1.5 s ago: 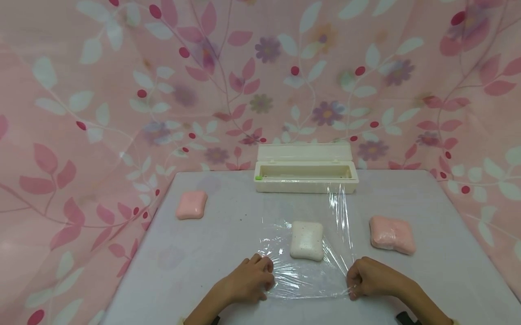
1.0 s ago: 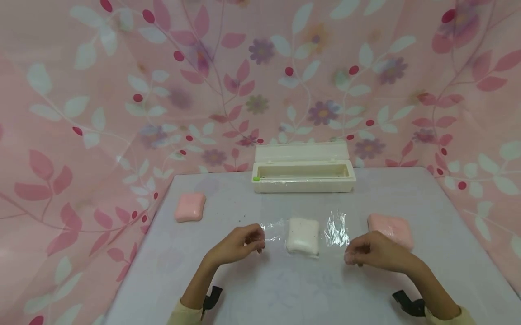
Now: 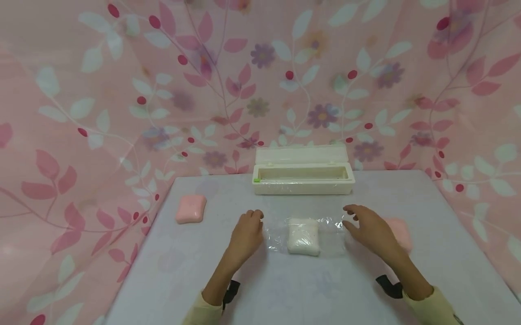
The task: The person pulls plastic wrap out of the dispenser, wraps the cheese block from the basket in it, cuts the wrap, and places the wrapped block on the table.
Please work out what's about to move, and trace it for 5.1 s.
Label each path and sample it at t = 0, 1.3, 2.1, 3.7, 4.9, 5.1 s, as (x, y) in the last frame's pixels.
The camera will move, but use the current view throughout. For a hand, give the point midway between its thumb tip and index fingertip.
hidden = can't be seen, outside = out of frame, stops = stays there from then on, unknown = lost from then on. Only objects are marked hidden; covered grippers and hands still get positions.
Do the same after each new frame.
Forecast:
white cheese block: (304, 237) (303, 202) stops
clear plastic wrap sheet: (304, 230) (303, 200) (300, 202) (300, 202) (303, 198) (303, 199)
left hand: (264, 225) (289, 192) (257, 182) (259, 182) (270, 196) (272, 197)

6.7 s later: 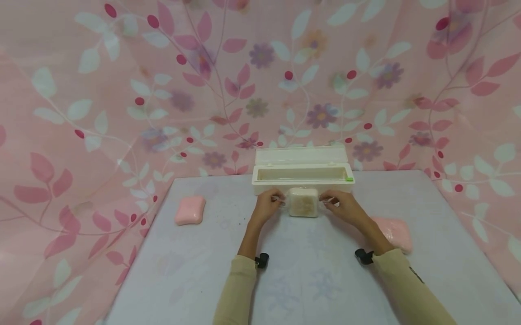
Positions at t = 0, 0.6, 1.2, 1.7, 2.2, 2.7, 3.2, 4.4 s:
white cheese block: (303, 202) (305, 204) (307, 226) (305, 248) (305, 251) (305, 248) (305, 246) (302, 250)
clear plastic wrap sheet: (303, 202) (305, 204) (307, 229) (305, 251) (305, 255) (305, 248) stops
left hand: (280, 201) (287, 201) (300, 205) (307, 230) (296, 241) (292, 273) (292, 274) (295, 256)
right hand: (322, 202) (319, 206) (316, 244) (306, 273) (322, 281) (310, 283) (307, 281) (307, 260)

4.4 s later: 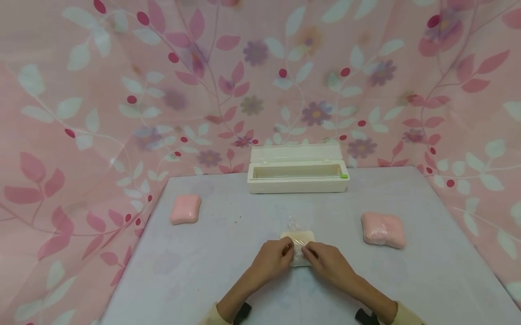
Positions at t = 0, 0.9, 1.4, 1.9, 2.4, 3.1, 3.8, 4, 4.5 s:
left hand: (291, 253) (294, 257) (293, 262) (311, 257) (302, 264) (293, 254) (295, 264) (296, 262) (295, 247)
right hand: (303, 257) (300, 258) (304, 259) (316, 232) (324, 232) (324, 238) (305, 268) (302, 267) (302, 258)

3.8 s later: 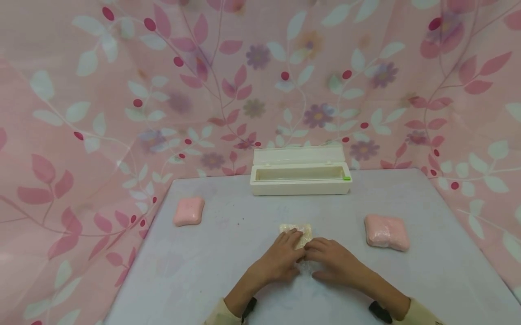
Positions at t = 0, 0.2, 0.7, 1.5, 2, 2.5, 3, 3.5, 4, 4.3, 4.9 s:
white cheese block: (296, 240) (295, 240) (296, 240) (299, 244) (297, 244) (298, 241) (303, 255) (302, 255) (305, 249) (365, 202) (383, 202)
clear plastic wrap sheet: (297, 242) (296, 241) (296, 242) (299, 244) (297, 244) (298, 241) (303, 255) (302, 255) (305, 249) (365, 202) (383, 202)
left hand: (298, 266) (298, 263) (297, 249) (295, 241) (292, 258) (291, 248) (291, 238) (293, 260) (294, 255) (280, 251) (275, 257)
right hand: (307, 269) (304, 268) (304, 260) (302, 242) (301, 253) (305, 244) (313, 241) (310, 265) (316, 255) (371, 212) (392, 210)

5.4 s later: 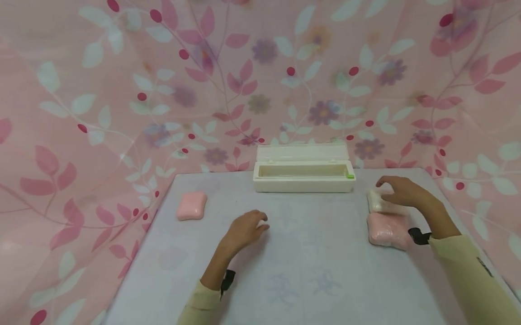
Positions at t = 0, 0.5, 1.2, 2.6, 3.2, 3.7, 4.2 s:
clear plastic wrap sheet: hidden hidden hidden (293, 168) (297, 168) (305, 169) (303, 163)
left hand: (267, 226) (267, 175) (269, 176) (278, 167) (278, 169) (277, 171) (271, 165)
right hand: (380, 193) (337, 172) (332, 176) (308, 165) (313, 171) (333, 169) (339, 157)

